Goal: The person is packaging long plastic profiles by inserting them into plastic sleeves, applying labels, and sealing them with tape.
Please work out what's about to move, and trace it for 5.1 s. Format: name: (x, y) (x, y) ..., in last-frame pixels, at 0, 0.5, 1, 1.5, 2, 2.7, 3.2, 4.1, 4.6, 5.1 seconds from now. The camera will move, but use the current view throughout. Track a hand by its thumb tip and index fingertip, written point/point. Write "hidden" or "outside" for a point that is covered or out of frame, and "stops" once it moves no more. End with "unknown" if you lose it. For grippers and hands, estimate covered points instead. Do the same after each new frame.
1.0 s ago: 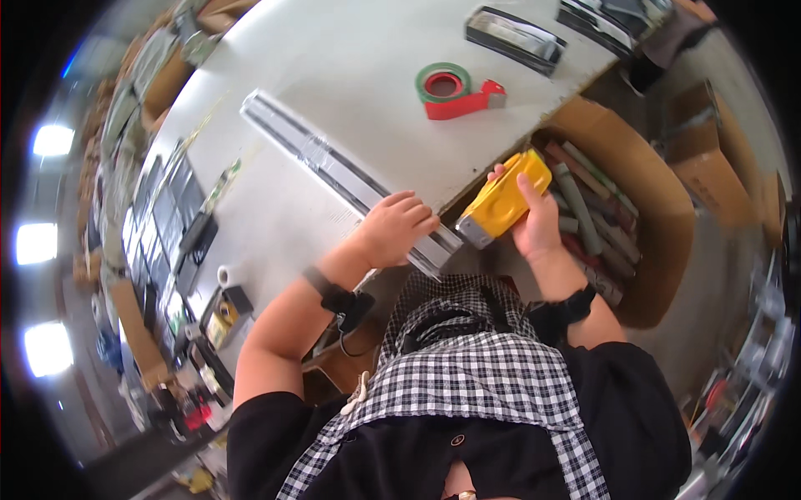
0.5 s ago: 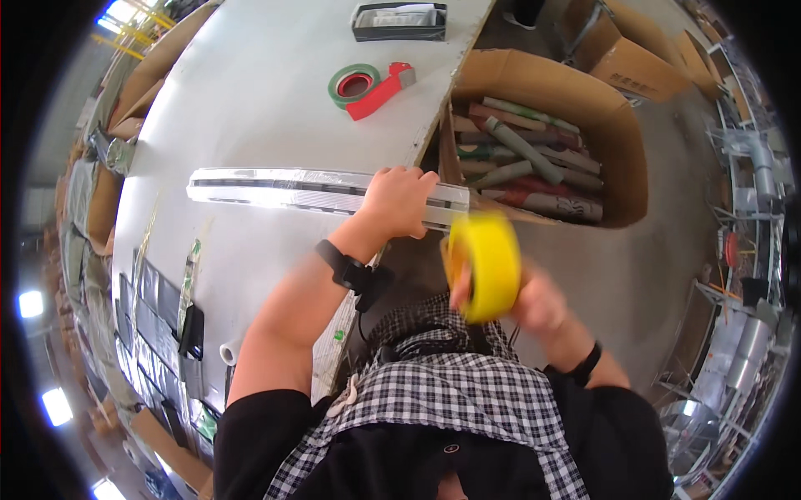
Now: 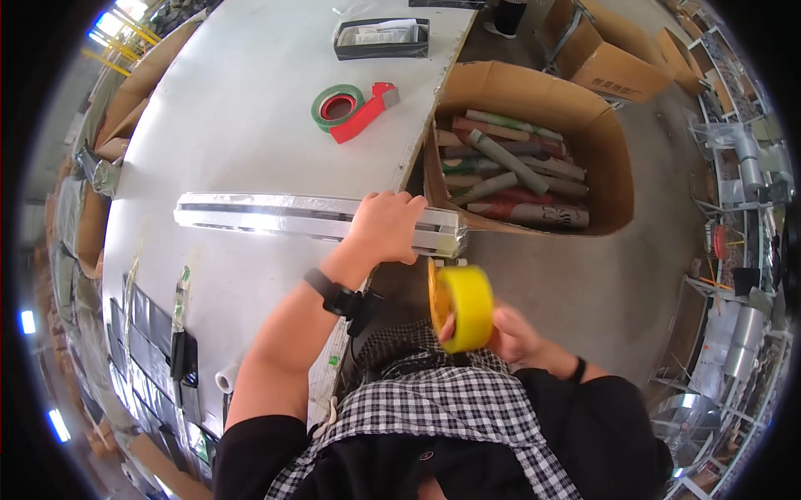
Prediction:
long plastic-wrapped profile bundle: (310, 216) (314, 227) (322, 225) (277, 237) (200, 218) (314, 244) (314, 244) (328, 207) (322, 216) (318, 226)
yellow tape dispenser: (461, 305) (472, 147) (466, 271) (540, 206) (555, 243) (512, 264) (493, 230) (439, 310) (440, 306) (490, 182)
left hand: (407, 251)/(421, 208) (425, 268)/(433, 217) (465, 258)/(478, 202) (388, 267)/(388, 189) (109, 149)/(116, 145) (471, 320)/(459, 269) (421, 327)/(424, 328) (406, 255)/(425, 216) (408, 255)/(424, 216) (411, 269)/(426, 230)
right hand: (507, 289)/(449, 293) (449, 182)/(464, 143) (442, 249)/(447, 244) (529, 196)/(535, 189) (554, 233)/(557, 221) (560, 216)/(534, 213) (520, 181)/(505, 183) (468, 286)/(431, 289) (474, 274)/(431, 287) (461, 209)/(479, 177)

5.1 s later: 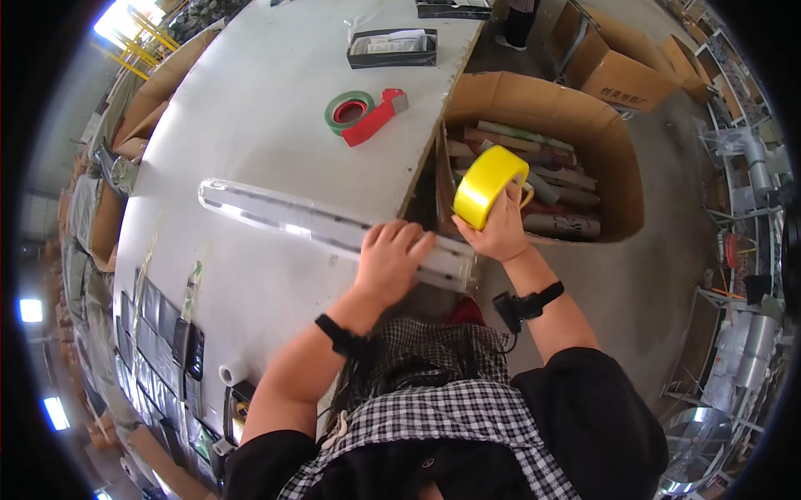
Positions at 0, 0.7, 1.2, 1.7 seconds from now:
long plastic-wrapped profile bundle: (325, 229) (293, 234) (275, 244) (272, 232)
yellow tape dispenser: (492, 186) (389, 66) (308, 96) (308, 96)
left hand: (417, 274)/(430, 235) (453, 308)/(464, 291) (423, 320)/(401, 293) (403, 298)/(405, 278)
right hand: (464, 213)/(481, 181) (406, 91)/(390, 79) (333, 120)/(312, 111) (541, 227)/(540, 219)

